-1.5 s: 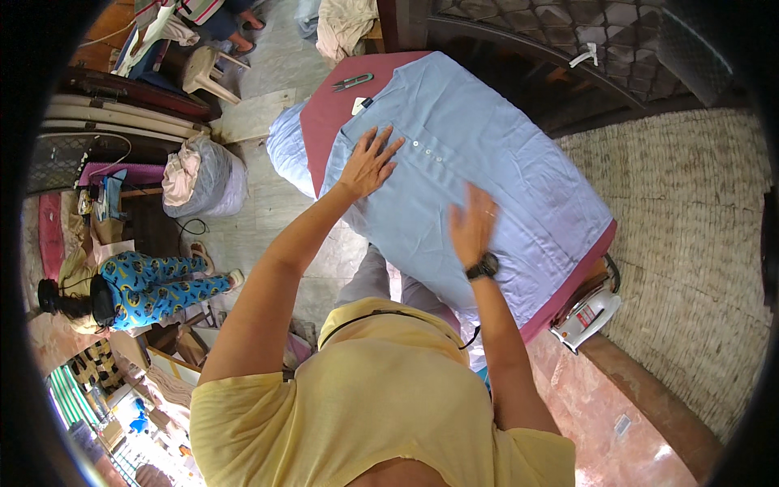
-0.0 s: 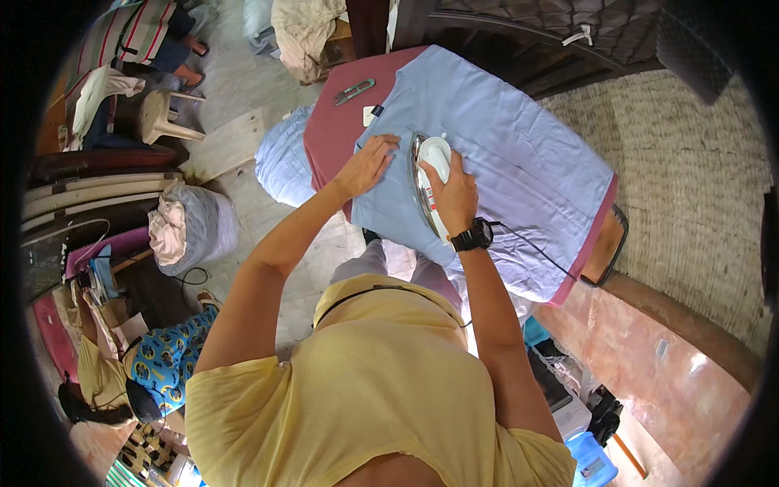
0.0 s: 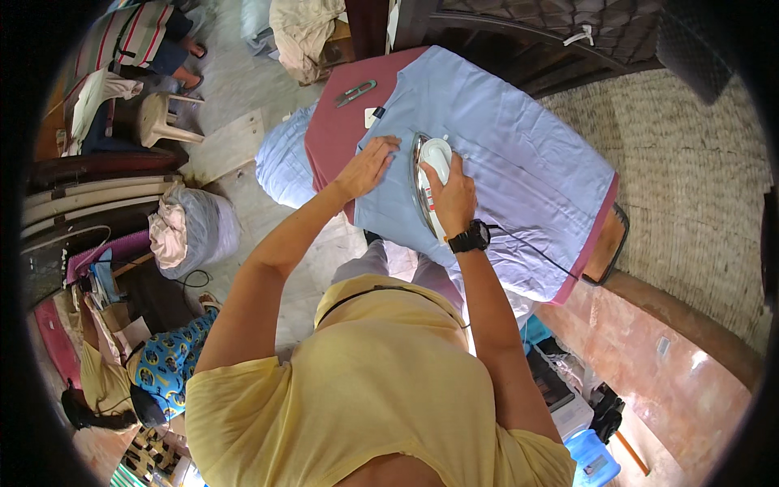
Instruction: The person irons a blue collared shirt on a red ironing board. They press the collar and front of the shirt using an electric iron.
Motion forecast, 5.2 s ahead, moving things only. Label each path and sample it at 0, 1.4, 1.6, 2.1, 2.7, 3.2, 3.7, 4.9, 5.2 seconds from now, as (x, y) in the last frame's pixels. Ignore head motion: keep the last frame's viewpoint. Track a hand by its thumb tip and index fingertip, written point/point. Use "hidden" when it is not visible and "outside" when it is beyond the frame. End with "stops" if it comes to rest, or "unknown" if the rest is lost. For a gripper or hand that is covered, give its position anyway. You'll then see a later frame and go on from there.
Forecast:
white electric iron: (432, 183) (396, 181) (402, 180) (404, 183) (420, 185) (427, 158) (425, 173) (437, 163) (435, 152)
left hand: (393, 158)/(398, 149) (338, 128)/(316, 125) (341, 126)/(319, 123) (341, 125)/(317, 123) (363, 143)/(359, 125) (382, 170)/(390, 154) (380, 171)/(387, 155) (395, 165)/(401, 145) (394, 164)/(399, 144)
right hand: (423, 164)/(449, 157) (402, 169)/(424, 170) (404, 166)/(425, 169) (404, 168)/(425, 171) (416, 173)/(438, 171) (417, 160)/(440, 146) (417, 174)/(439, 156) (428, 168)/(451, 154) (426, 159)/(446, 139)

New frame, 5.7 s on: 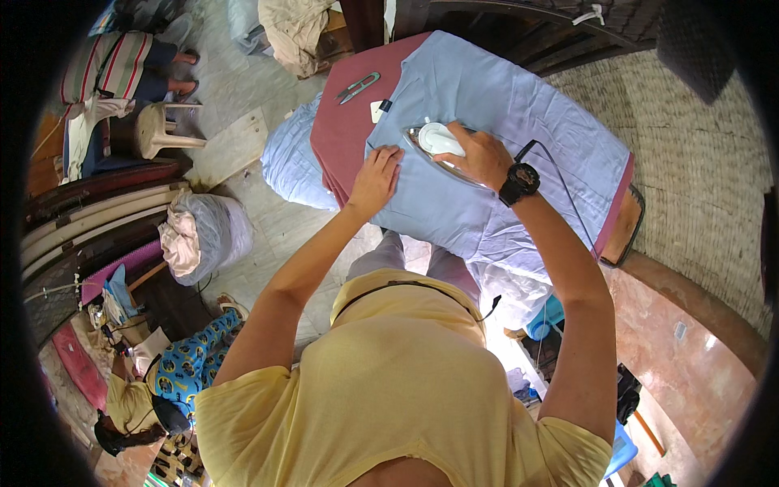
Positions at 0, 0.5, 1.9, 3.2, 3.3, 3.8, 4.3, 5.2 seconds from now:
white electric iron: (444, 149) (433, 153) (506, 182) (574, 196) (574, 193) (622, 228) (625, 254) (603, 222)
left hand: (399, 169)/(403, 151) (394, 171)/(392, 163) (440, 115)/(445, 96) unknown
right hand: (437, 158)/(450, 132) (427, 161)/(447, 141) (511, 171)/(518, 186) (583, 185)/(577, 194) (583, 185)/(582, 189) (632, 209)/(628, 222) (640, 231)/(641, 241) (615, 215)/(609, 223)

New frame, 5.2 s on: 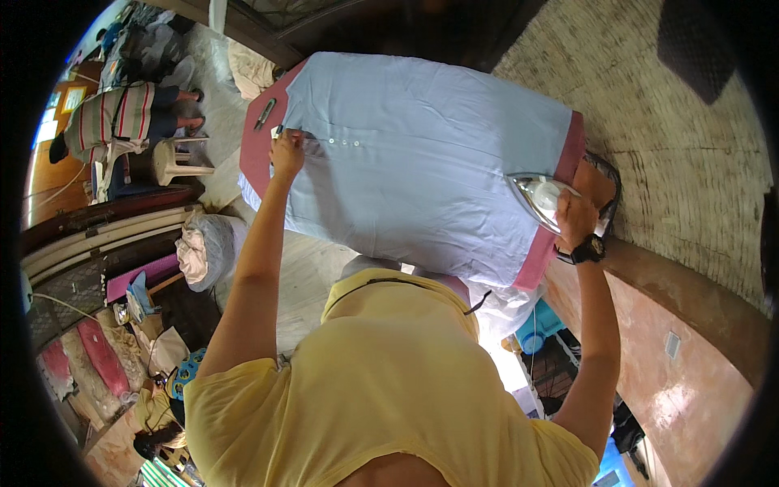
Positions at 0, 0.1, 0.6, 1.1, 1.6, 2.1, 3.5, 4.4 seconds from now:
white electric iron: (550, 203) (551, 204) (552, 202) (545, 198) (538, 195) (531, 191) (599, 219) (588, 214)
left hand: (302, 139)/(297, 135) (303, 144)/(299, 139) (307, 121)/(296, 125) (302, 122)/(293, 126) (302, 122)/(294, 127) (301, 122)/(292, 127) (299, 115)/(275, 114) (291, 100)/(279, 98)
right hand: (562, 192)/(563, 204) (565, 190)/(565, 202) (567, 190)/(568, 201) (561, 188)/(562, 203) (552, 185)/(555, 196) (545, 180)/(547, 192) (615, 185)/(611, 205) (604, 187)/(602, 215)

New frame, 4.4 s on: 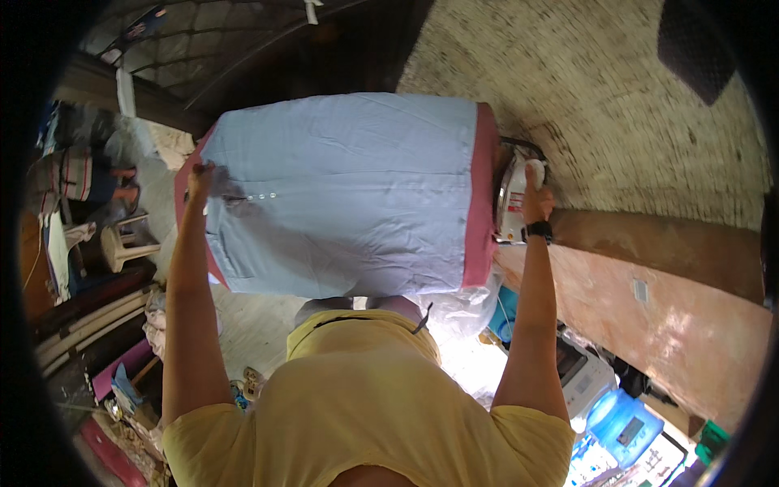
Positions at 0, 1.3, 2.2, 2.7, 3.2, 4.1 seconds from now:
light blue buttoned shirt: (341, 192) (346, 194) (341, 196) (342, 186) (319, 169) (330, 153)
left hand: (213, 165)/(202, 164) (234, 215)/(226, 196) (197, 254)/(194, 252) (249, 275)/(238, 268) (163, 218)/(173, 210) (165, 232)/(166, 219)
right hand: (526, 167)/(533, 193) (450, 183)/(470, 181) (464, 263)/(472, 267) (462, 266)/(460, 258) (506, 176)/(496, 151) (538, 201)/(533, 174)

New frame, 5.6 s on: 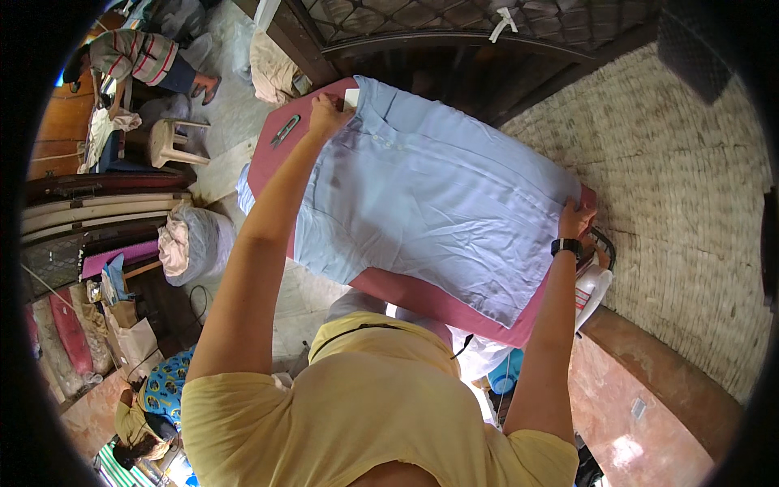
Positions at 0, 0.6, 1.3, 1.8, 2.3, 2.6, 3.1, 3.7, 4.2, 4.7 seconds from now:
white electric iron: (589, 292) (589, 292) (589, 292) (589, 292) (589, 292) (589, 292) (589, 292) (579, 292) (530, 277) (521, 325)
left hand: (351, 108)/(337, 101) (316, 96)/(306, 87) (326, 96)/(327, 82) (302, 195)/(291, 194) (361, 270)/(366, 254) (355, 273)/(368, 259) (427, 310)/(450, 291) (476, 336)/(503, 321) (473, 340)/(496, 323) (470, 309)/(491, 291)
right hand: (573, 196)/(585, 202) (567, 193)/(577, 201) (577, 195)/(588, 194) (513, 307)/(523, 310) (513, 313)/(515, 308) (511, 318)/(512, 306) (509, 316)/(511, 305) (592, 269)/(598, 275) (527, 254)/(544, 263) (522, 305)/(533, 315)

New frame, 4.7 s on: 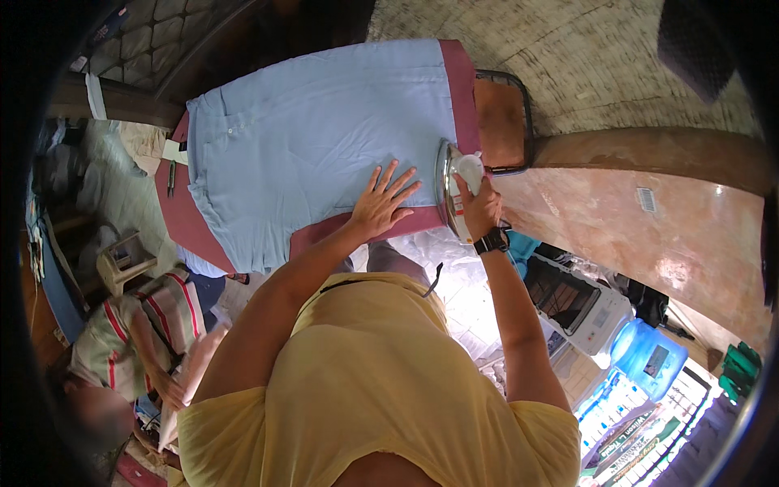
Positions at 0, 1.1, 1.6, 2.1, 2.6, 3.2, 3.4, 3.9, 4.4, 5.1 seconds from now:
light blue buttoned shirt: (319, 140) (321, 141) (320, 142) (311, 146) (325, 144) (315, 143) (314, 144) (337, 160) (319, 119) (323, 165)
white electric iron: (460, 191) (398, 130) (412, 127) (332, 136) (336, 136) (333, 136) (329, 133) (239, 173) (218, 188) (210, 177)
left hand: (412, 212)/(420, 183) (213, 185)/(200, 186) (199, 183)/(196, 172) (179, 178)/(174, 181) (184, 140)/(169, 143) (204, 172)/(193, 176) (193, 175)/(186, 184) (206, 194)/(197, 177) (195, 186)/(192, 186) (192, 185)/(191, 185)
right hand: (453, 176)/(474, 180) (391, 131)/(410, 108) (407, 130)/(419, 110) (336, 146)/(348, 119) (344, 146)/(358, 118) (342, 144)/(356, 118) (334, 140)/(350, 116) (242, 178)/(257, 149) (216, 192)/(234, 163) (207, 183)/(227, 157)

